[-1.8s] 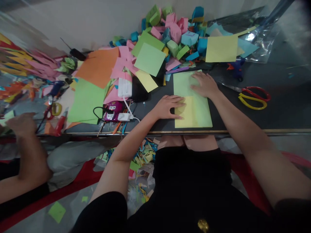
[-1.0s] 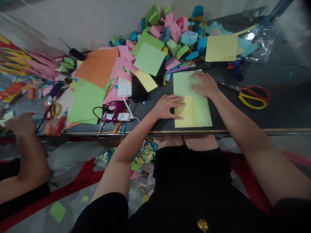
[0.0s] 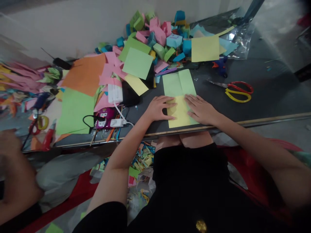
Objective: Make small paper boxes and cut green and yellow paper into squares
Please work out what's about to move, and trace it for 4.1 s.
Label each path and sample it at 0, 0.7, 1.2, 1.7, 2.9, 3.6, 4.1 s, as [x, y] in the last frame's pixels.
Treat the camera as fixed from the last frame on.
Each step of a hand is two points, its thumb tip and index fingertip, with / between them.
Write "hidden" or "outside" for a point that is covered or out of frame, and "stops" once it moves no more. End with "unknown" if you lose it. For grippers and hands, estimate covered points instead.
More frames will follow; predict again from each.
left hand: [175, 119]/[176, 105] [174, 118]/[175, 104] [194, 125]/[193, 121] [197, 125]/[204, 119] [202, 139]/[202, 121] [202, 143]/[203, 121] [202, 145]/[203, 120]
right hand: [187, 111]/[181, 97] [186, 112]/[181, 99] [186, 109]/[180, 100] [183, 105]/[180, 98] [194, 96]/[212, 66] unknown

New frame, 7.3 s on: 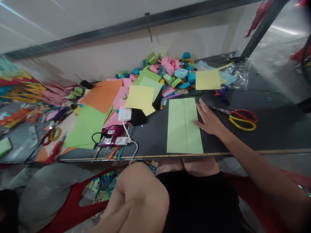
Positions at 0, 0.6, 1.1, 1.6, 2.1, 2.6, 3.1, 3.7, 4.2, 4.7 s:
large light green paper sheet: [184, 125] [184, 125] [194, 135] [197, 139] [170, 160] [174, 149] [188, 145] [203, 129] [204, 126] [200, 122]
right hand: [192, 121]/[195, 101] [191, 120]/[194, 104] [189, 121]/[185, 103] [188, 118]/[189, 110] [179, 124]/[183, 118] [186, 105]/[184, 101] [183, 122]/[190, 115] [188, 107]/[187, 108] [181, 107]/[184, 109] [199, 107]/[202, 108]

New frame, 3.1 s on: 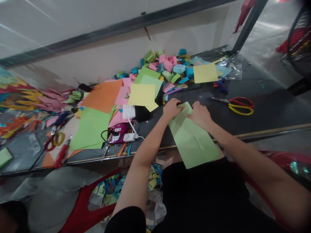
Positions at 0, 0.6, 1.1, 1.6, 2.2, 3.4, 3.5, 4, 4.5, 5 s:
large light green paper sheet: [193, 136] [207, 117] [208, 115] [203, 112] [202, 109] [192, 86] [193, 83] [186, 94] [185, 88] [186, 89]
left hand: [183, 107]/[181, 103] [183, 100]/[183, 102] [181, 99]/[183, 101] [177, 96]/[179, 98] [174, 96]/[175, 98] [147, 87]/[168, 89] [150, 86]/[171, 88] [170, 92]/[170, 94] stops
right hand: [187, 114]/[192, 107] [190, 99]/[190, 100] [184, 100]/[187, 101] [201, 99]/[204, 99] [228, 98]/[230, 97] [200, 78]/[202, 82] [200, 78]/[201, 82] [200, 88]/[202, 95] [201, 88]/[205, 95] [205, 86]/[204, 94]

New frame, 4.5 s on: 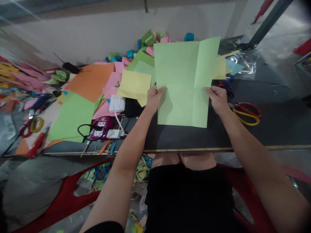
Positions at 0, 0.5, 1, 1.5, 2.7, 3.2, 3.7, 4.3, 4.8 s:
large light green paper sheet: [185, 84] [185, 85] [185, 89] [179, 96] [181, 92] [186, 91] [178, 126] [184, 102] [184, 108]
left hand: [166, 85]/[164, 88] [167, 86]/[166, 88] [168, 86]/[166, 88] [170, 87]/[169, 89] [165, 88]/[162, 89] [168, 94]/[165, 93] [176, 100]/[172, 100] [173, 82]/[169, 89] [175, 83]/[174, 85]
right hand: [204, 87]/[207, 96] [208, 85]/[206, 94] [210, 84]/[205, 92] [194, 93]/[194, 91] [200, 91]/[202, 91] [198, 98]/[201, 97] [193, 95]/[189, 105] [185, 94]/[187, 93] [191, 87]/[194, 89]

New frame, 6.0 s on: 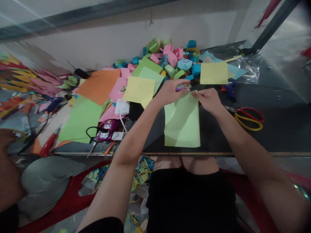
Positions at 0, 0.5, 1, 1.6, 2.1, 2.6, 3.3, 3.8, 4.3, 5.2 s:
large light green paper sheet: hidden [188, 120] [179, 112] [184, 119] [183, 118] [180, 117] [193, 119] [193, 120] [192, 118] [187, 117]
left hand: [187, 87]/[185, 83] [188, 91]/[186, 89] [170, 88]/[167, 87] [180, 111]/[183, 102] [181, 120]/[184, 109] [182, 123]/[178, 106] [185, 130]/[178, 106] [172, 132]/[172, 107] [195, 110]/[192, 101] [158, 92]/[149, 85]

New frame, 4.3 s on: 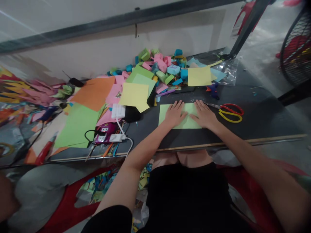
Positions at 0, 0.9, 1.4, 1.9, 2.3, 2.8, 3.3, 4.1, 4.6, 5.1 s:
large light green paper sheet: [183, 116] [179, 115] [179, 115] [179, 115] [181, 114] [178, 113] stops
yellow paper rectangle: [135, 95] [135, 95] [137, 94] [159, 102] [173, 115] [172, 113] stops
left hand: [186, 109]/[183, 101] [151, 94]/[143, 89] [128, 94]/[125, 92] [159, 100]/[159, 99] [162, 111]/[161, 105] [170, 120]/[175, 103] [171, 121]/[171, 104] stops
right hand: [189, 113]/[193, 101] [186, 104]/[183, 103] [184, 108]/[185, 105] [187, 105]/[184, 104] [186, 107]/[183, 104] [185, 107]/[183, 103] [184, 111]/[183, 103] stops

